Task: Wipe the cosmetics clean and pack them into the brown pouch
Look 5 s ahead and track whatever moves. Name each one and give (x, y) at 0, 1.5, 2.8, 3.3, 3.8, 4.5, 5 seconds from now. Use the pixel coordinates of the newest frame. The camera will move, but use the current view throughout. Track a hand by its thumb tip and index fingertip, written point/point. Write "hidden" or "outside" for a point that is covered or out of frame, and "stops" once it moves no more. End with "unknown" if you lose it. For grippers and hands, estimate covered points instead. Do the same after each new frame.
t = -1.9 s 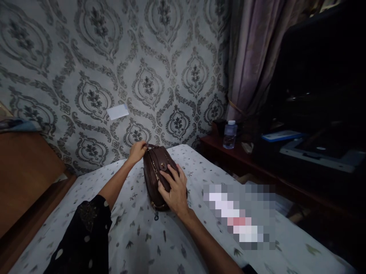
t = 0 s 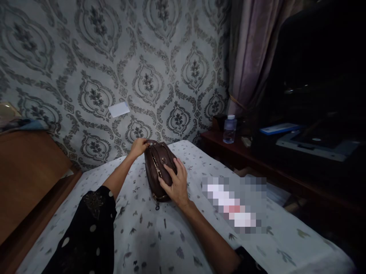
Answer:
left hand: (151, 142)/(148, 144) (162, 142)/(161, 145) unknown
right hand: (162, 176)/(163, 165) (163, 179)/(167, 166) (162, 180)/(165, 167) (162, 179)/(165, 166) (161, 180)/(165, 167) (161, 178)/(178, 162) (166, 179)/(175, 164)

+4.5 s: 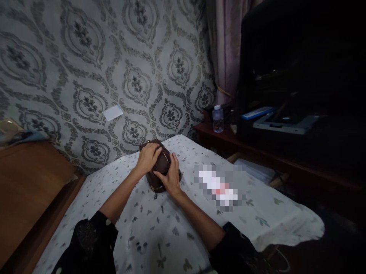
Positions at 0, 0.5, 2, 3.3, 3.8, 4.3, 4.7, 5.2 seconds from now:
left hand: (160, 148)/(162, 147) (157, 146)/(157, 148) (150, 152)/(149, 154) (164, 163)/(164, 157) (168, 163)/(168, 166) (173, 177)/(175, 177) (174, 196)/(175, 196) (169, 194)/(173, 184)
right hand: (155, 170)/(169, 154) (159, 170)/(167, 156) (158, 172)/(163, 160) (167, 168)/(174, 161) (168, 168)/(173, 160) unknown

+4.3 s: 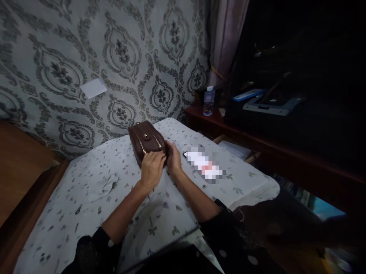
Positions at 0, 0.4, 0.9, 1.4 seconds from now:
left hand: (164, 158)/(166, 158) (165, 175)/(165, 175) (159, 173)/(164, 164) (162, 173)/(167, 166)

